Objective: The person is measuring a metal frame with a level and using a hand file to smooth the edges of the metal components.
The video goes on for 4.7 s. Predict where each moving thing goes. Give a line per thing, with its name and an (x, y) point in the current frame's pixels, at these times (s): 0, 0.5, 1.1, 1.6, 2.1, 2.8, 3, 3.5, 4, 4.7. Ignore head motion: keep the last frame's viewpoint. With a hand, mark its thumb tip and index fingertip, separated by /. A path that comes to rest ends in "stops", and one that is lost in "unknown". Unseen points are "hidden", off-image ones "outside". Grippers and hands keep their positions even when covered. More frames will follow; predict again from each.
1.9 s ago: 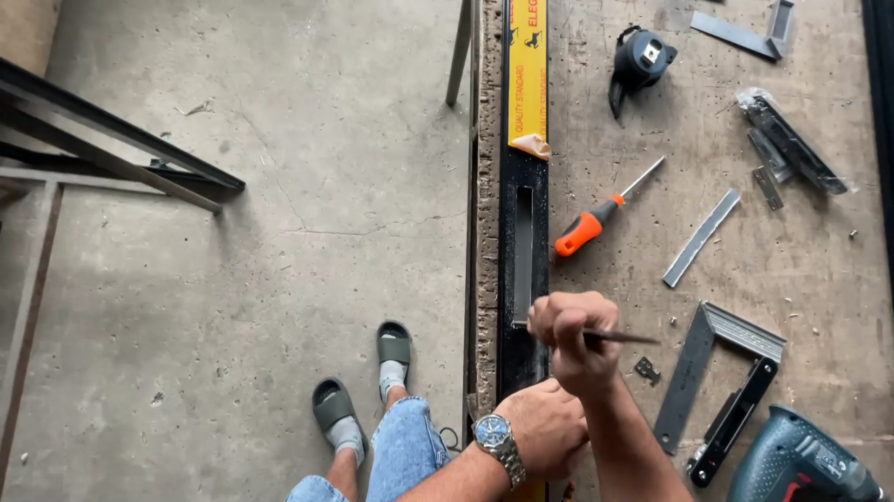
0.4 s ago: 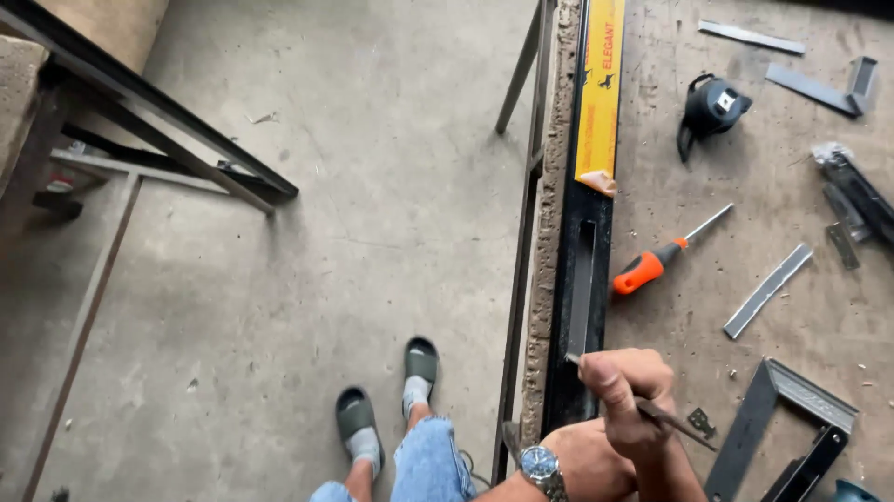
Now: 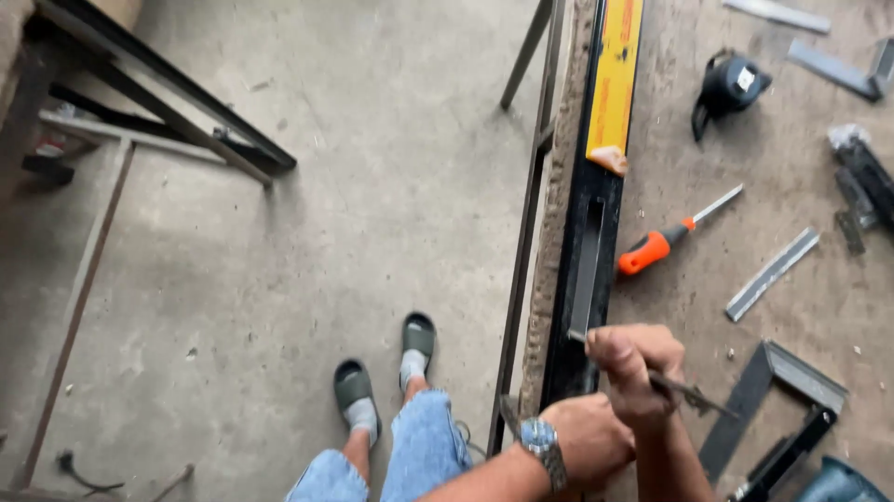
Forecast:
flat metal hand file: (657, 378) (672, 373) (655, 368) (657, 391) (655, 388) (639, 384) (646, 389) (773, 407) (778, 464) (691, 369)
left hand: (620, 458)/(618, 463) (627, 458)/(620, 460) (632, 465)/(627, 462) (631, 465)/(612, 469) (629, 458)/(614, 465) (630, 456)/(637, 452) (626, 453)/(619, 459) (631, 442)/(624, 447) (556, 352)/(607, 318) (640, 277)/(704, 301)
right hand: (619, 337)/(632, 375) (632, 339)/(640, 373) (615, 332)/(629, 372) (598, 346)/(630, 382) (603, 346)/(630, 381) (588, 348)/(622, 379) (592, 354)/(630, 385) (778, 403)/(772, 417) outside/(764, 466) (668, 376)/(707, 383)

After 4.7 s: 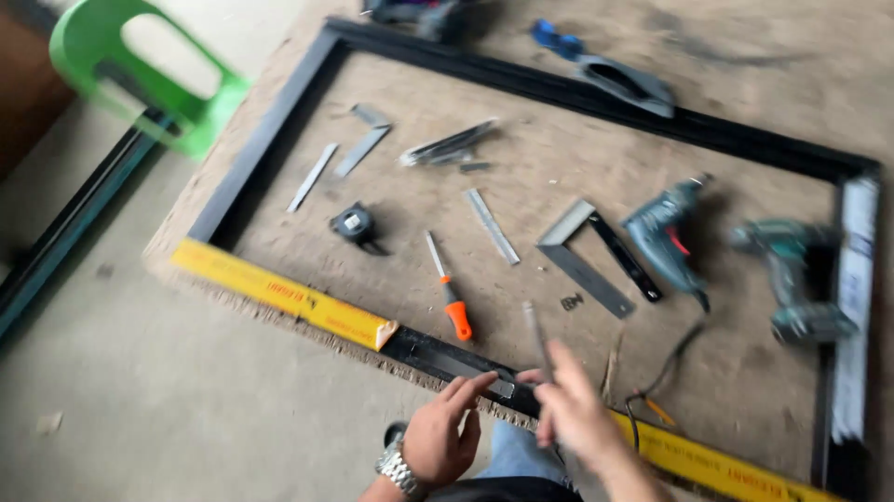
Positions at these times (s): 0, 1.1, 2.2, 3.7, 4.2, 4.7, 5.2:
flat metal hand file: (543, 360) (485, 396) (470, 448) hidden hidden (515, 388) (506, 397)
left hand: (472, 411)/(494, 375) (478, 413)/(486, 398) (486, 444)/(481, 445) (527, 457)/(508, 445) (509, 424)/(496, 414) (517, 412)/(518, 431) (504, 436)/(502, 429)
right hand: (543, 387)/(555, 343) (608, 392)/(600, 384) (517, 421)/(525, 363) (515, 415)/(521, 352) (505, 406)/(522, 339) stops

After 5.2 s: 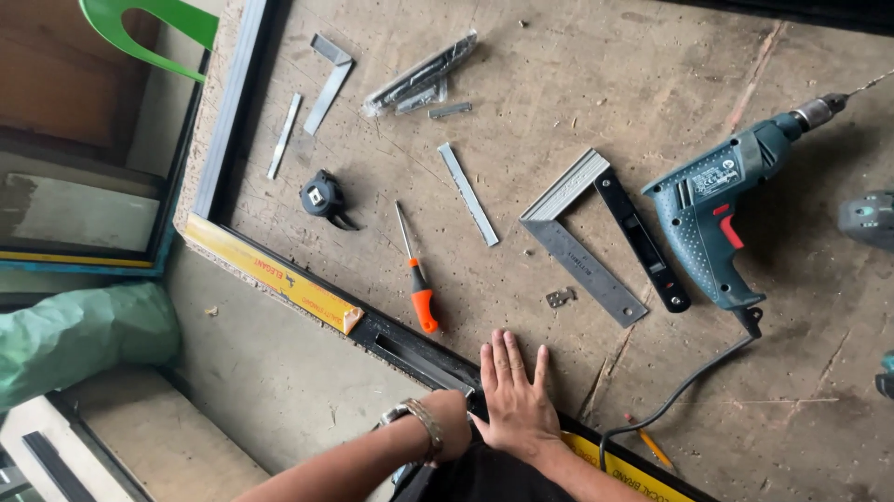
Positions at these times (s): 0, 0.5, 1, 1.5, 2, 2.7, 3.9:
left hand: (437, 457)/(443, 444) (435, 468)/(444, 444) (463, 443)/(452, 420) (445, 454)/(452, 410) (459, 440)/(451, 418) stops

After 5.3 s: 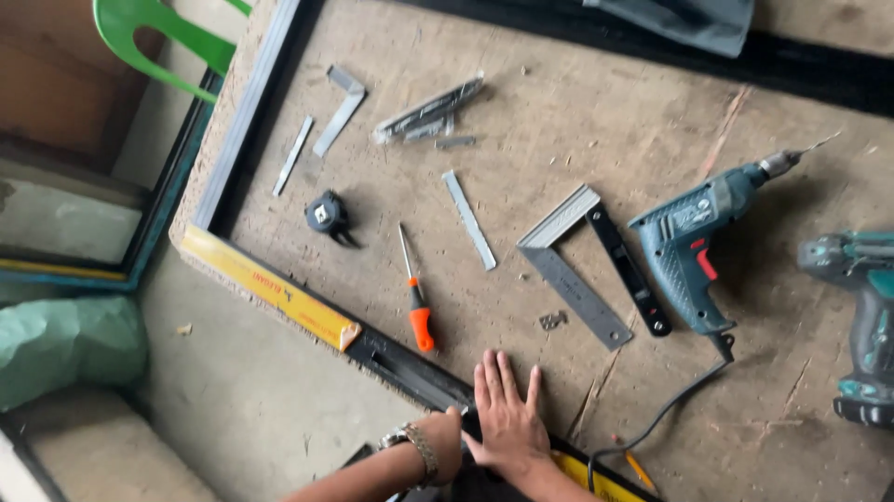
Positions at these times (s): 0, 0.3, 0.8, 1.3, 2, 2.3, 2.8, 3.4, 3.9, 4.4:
left hand: (448, 464)/(449, 431) (449, 474)/(445, 434) (455, 458)/(448, 428) (451, 466)/(447, 427) (433, 489)/(443, 423) (432, 475)/(443, 432) (452, 459)/(446, 426) (436, 479)/(444, 409) (448, 458)/(446, 428) (437, 473)/(445, 440)

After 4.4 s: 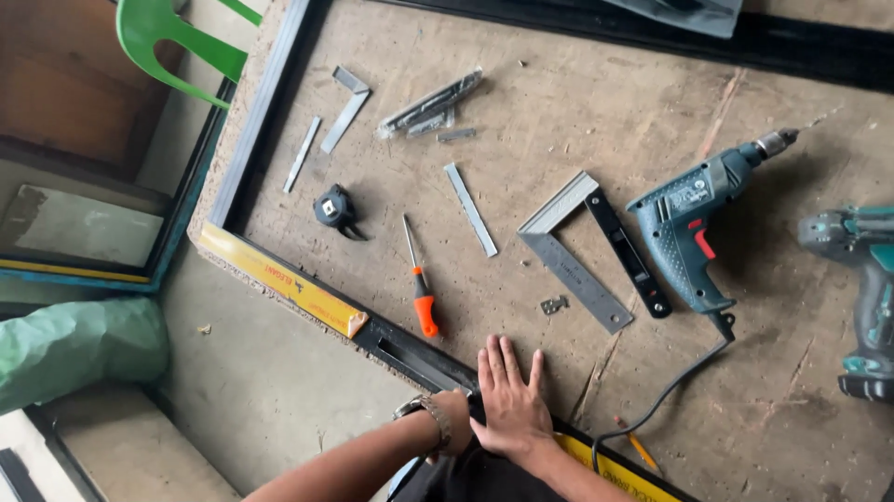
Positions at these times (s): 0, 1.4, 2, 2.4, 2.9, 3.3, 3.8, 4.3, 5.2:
flat metal hand file: (461, 403) (342, 380) (361, 441) (433, 420) (450, 411) (456, 411) (458, 411) (463, 405) (410, 453)
left hand: (441, 454)/(449, 424) (355, 372)/(362, 375) (359, 450)/(376, 449) (431, 432)/(431, 420) (458, 443)/(442, 428) (453, 426)/(454, 438) (461, 437)/(452, 431) (450, 434)/(437, 452) (467, 438)/(448, 446)
right hand: (466, 414)/(482, 349) (487, 447)/(491, 358) (502, 442)/(510, 363) (498, 437)/(506, 362) (482, 430)/(495, 366) stops

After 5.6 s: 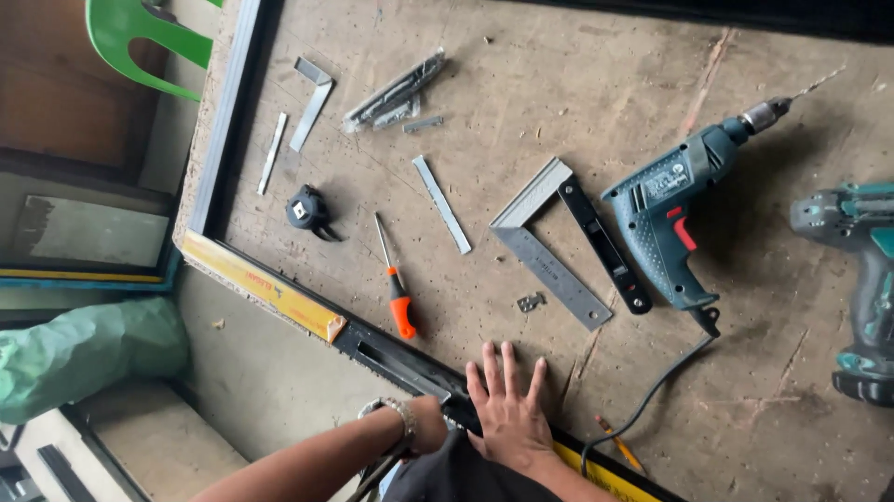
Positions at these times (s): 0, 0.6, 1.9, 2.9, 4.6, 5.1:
flat metal hand file: (394, 452) (389, 452) (388, 450) (435, 414) hidden hidden
left hand: (449, 439)/(436, 446) (423, 431)/(416, 448) (418, 440)/(411, 457) (417, 445)/(416, 454) (409, 411)/(440, 364) (412, 410)/(460, 371)

